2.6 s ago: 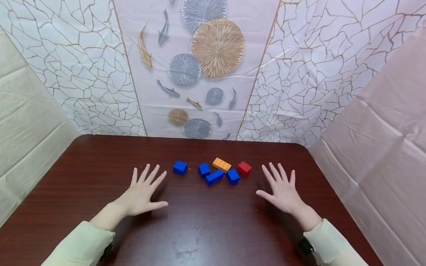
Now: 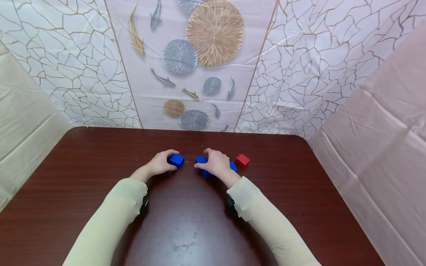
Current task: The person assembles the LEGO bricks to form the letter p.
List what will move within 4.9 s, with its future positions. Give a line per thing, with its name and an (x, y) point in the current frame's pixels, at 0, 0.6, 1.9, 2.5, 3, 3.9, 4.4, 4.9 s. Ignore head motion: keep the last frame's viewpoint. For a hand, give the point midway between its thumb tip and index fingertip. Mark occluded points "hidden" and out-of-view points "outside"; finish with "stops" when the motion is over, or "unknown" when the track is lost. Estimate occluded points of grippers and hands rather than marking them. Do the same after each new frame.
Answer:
blue square LEGO brick: (176, 160) (177, 162) (189, 186) (194, 194) stops
blue square LEGO brick: (200, 160) (200, 159) (206, 155) (208, 155) (209, 156) (210, 162) (205, 171) (197, 181)
left hand: (183, 160) (182, 162) (199, 185) (203, 195) (200, 196) stops
right hand: (204, 159) (205, 158) (212, 151) (214, 151) (216, 152) (216, 161) (211, 169) (204, 180)

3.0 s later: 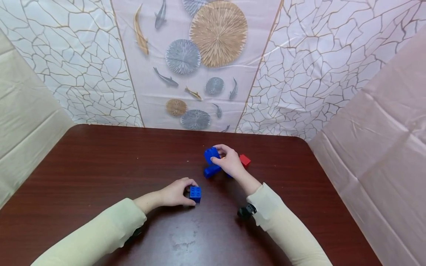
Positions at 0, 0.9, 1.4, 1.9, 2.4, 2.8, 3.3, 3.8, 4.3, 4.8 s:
blue square LEGO brick: (211, 155) (212, 162) (207, 170) (199, 181) (197, 183) (197, 184) (195, 185) stops
right hand: (217, 152) (217, 160) (212, 169) (205, 180) (203, 183) (202, 184) (201, 185) (200, 187) (198, 181) (194, 184)

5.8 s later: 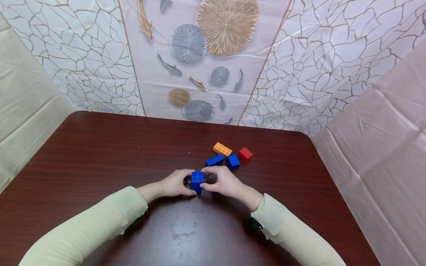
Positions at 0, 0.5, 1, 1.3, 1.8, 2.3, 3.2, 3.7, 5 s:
right hand: (205, 179) (204, 180) (205, 181) (204, 181) (205, 181) (207, 179) (216, 158) (215, 163) (212, 157)

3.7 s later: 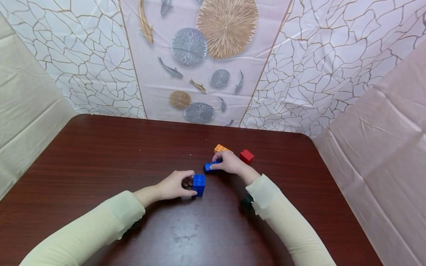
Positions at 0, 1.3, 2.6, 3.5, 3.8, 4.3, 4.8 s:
long blue LEGO brick: (213, 166) (213, 160) (209, 170) (206, 175) stops
left hand: (200, 188) (205, 183) stops
right hand: (216, 165) (213, 158) (208, 169) (206, 174) (204, 171) (200, 173) (206, 174)

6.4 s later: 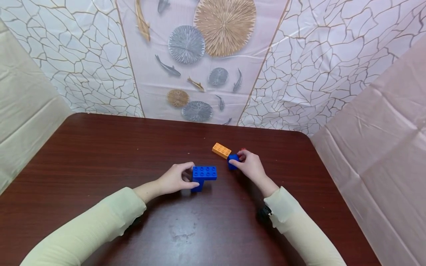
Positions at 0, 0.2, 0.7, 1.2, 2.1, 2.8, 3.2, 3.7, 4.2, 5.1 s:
blue square LEGO brick: (233, 160) (233, 160) (232, 163) (232, 162) (235, 156) (223, 154) (213, 155) (203, 161) (201, 163) (201, 166)
right hand: (237, 158) (236, 159) (236, 161) (236, 163) (241, 155) (229, 153) (219, 154) (209, 160) (207, 162) (203, 163)

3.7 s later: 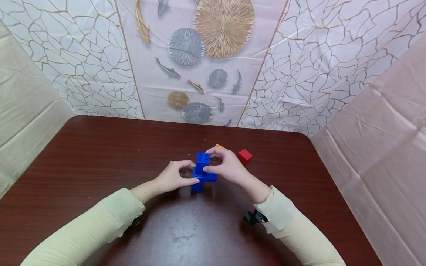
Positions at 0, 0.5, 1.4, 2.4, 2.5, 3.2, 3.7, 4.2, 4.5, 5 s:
right hand: (208, 161) (207, 163) (202, 164) (205, 166) (205, 166) (206, 166) (224, 156) (246, 145) (249, 147) (248, 153)

